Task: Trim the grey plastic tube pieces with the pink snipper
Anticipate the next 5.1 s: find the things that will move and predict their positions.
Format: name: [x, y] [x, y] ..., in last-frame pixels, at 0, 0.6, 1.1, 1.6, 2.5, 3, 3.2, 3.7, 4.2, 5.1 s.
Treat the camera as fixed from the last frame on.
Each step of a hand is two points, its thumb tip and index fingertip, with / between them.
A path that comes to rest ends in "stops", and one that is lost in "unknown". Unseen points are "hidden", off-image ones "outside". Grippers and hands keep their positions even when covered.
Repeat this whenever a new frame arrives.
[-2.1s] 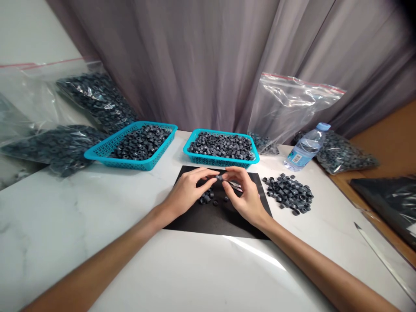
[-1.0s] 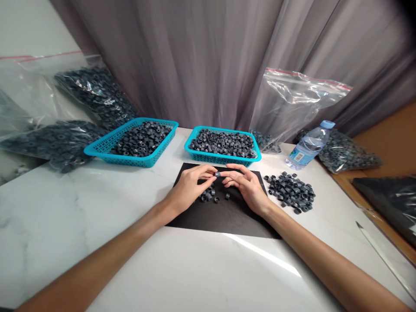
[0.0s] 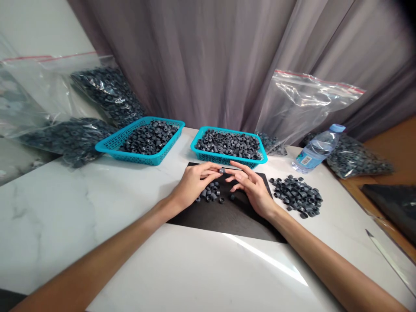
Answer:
right hand: [237, 175]/[231, 163] [238, 175]/[230, 162] [238, 175]/[230, 162] [235, 178]/[227, 165] [251, 168]/[246, 168] [247, 176]/[248, 170] [247, 175]/[247, 172] [234, 182]/[232, 174] [233, 182]/[230, 176] [233, 183]/[231, 178]

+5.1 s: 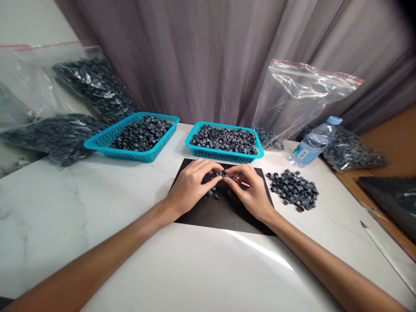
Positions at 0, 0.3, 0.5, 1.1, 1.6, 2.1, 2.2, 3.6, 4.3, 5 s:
pink snipper: [243, 183] [245, 184] [244, 184] [242, 183] [242, 183] hidden hidden hidden hidden [254, 186]
grey plastic tube piece: [229, 192] [229, 192] [229, 192] [229, 192] [229, 192] [229, 192] [229, 192] [229, 192] [229, 192] [225, 182]
right hand: [227, 179]/[226, 175] [228, 178]/[224, 174] [228, 178]/[224, 174] [228, 179]/[226, 174] [227, 179]/[224, 174] [230, 174]/[227, 167] [230, 173]/[227, 170] [229, 175]/[228, 176] [228, 176]/[227, 180] [225, 189]/[225, 186]

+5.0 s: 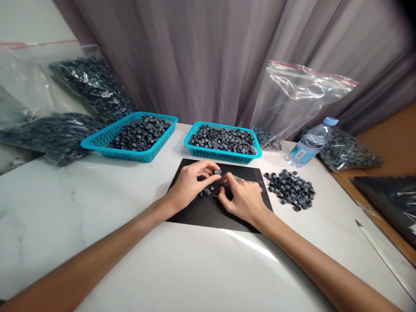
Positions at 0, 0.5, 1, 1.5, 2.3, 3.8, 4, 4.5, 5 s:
grey plastic tube piece: [223, 182] [221, 175] [221, 174] [219, 177] hidden hidden hidden hidden hidden
handful of grey tube pieces: hidden hidden hidden hidden [217, 177] hidden hidden hidden [206, 170]
left hand: [221, 177]/[221, 173] [222, 180]/[220, 176] [224, 179]/[221, 173] [222, 181]/[228, 176] [222, 181]/[221, 177] [223, 178]/[225, 181] [223, 179]/[226, 180] [216, 172]/[220, 168] [203, 160]/[212, 166]
right hand: [223, 189]/[224, 186] [224, 180]/[222, 174] [225, 176]/[225, 178] [225, 178]/[226, 180] [231, 172]/[223, 172] [227, 182]/[224, 178] [228, 182]/[225, 178] [221, 190]/[223, 189] [217, 195]/[218, 196]

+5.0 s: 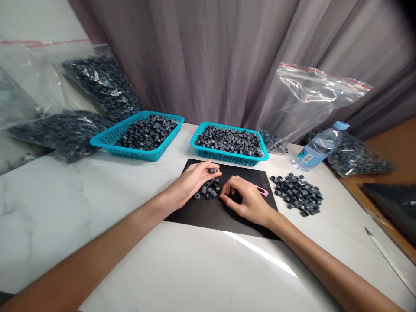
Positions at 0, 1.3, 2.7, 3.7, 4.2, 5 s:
handful of grey tube pieces: [213, 171] [218, 175] hidden [222, 196] [219, 189] [221, 186]
left hand: [211, 160]/[219, 167] [238, 184]/[234, 181] [224, 171]/[224, 179] [228, 184]/[230, 193] [222, 180]/[229, 186] [219, 165]/[233, 174]
right hand: [223, 196]/[224, 197] [240, 183]/[237, 181] [235, 179]/[231, 172] [231, 181]/[225, 180] [230, 181]/[224, 182] [222, 193]/[224, 174]

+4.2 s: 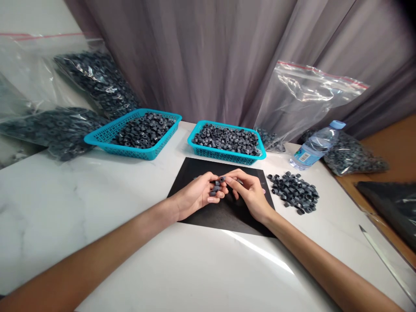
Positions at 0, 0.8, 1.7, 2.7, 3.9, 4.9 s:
clear zip bag with a few grey pieces: [300, 107] [300, 107] [300, 107] [300, 107] [282, 115] [302, 109]
handful of grey tube pieces: [216, 187] [217, 184] [224, 183] [236, 171] hidden hidden
left hand: [219, 178]/[226, 185] [216, 164]/[230, 173] [206, 152]/[227, 165] [221, 160]/[227, 161] [213, 181]/[213, 180] [215, 175]/[218, 179]
right hand: [227, 180]/[221, 180] [219, 192]/[221, 173] [230, 181]/[225, 177] [242, 167]/[234, 162] [299, 99]/[295, 104] [271, 125]/[261, 128]

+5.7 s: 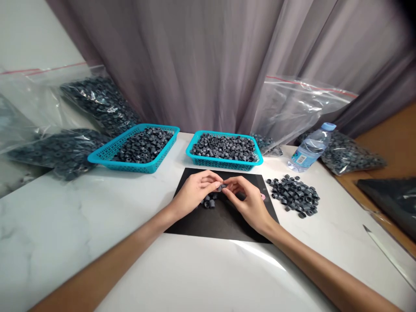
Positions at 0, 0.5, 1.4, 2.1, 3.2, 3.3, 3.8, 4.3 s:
left hand: [224, 184]/[223, 183] [224, 185]/[227, 180] [219, 173]/[228, 185] [228, 196]/[228, 187] [228, 193]/[229, 183] [227, 192]/[230, 184] [221, 195]/[232, 192] [219, 187]/[228, 185]
right hand: [225, 189]/[224, 185] [229, 187]/[229, 185] [235, 193]/[224, 194] [233, 192]/[229, 185] [232, 188]/[229, 186] [233, 187]/[229, 186] [224, 197]/[218, 186] [230, 192]/[222, 191]

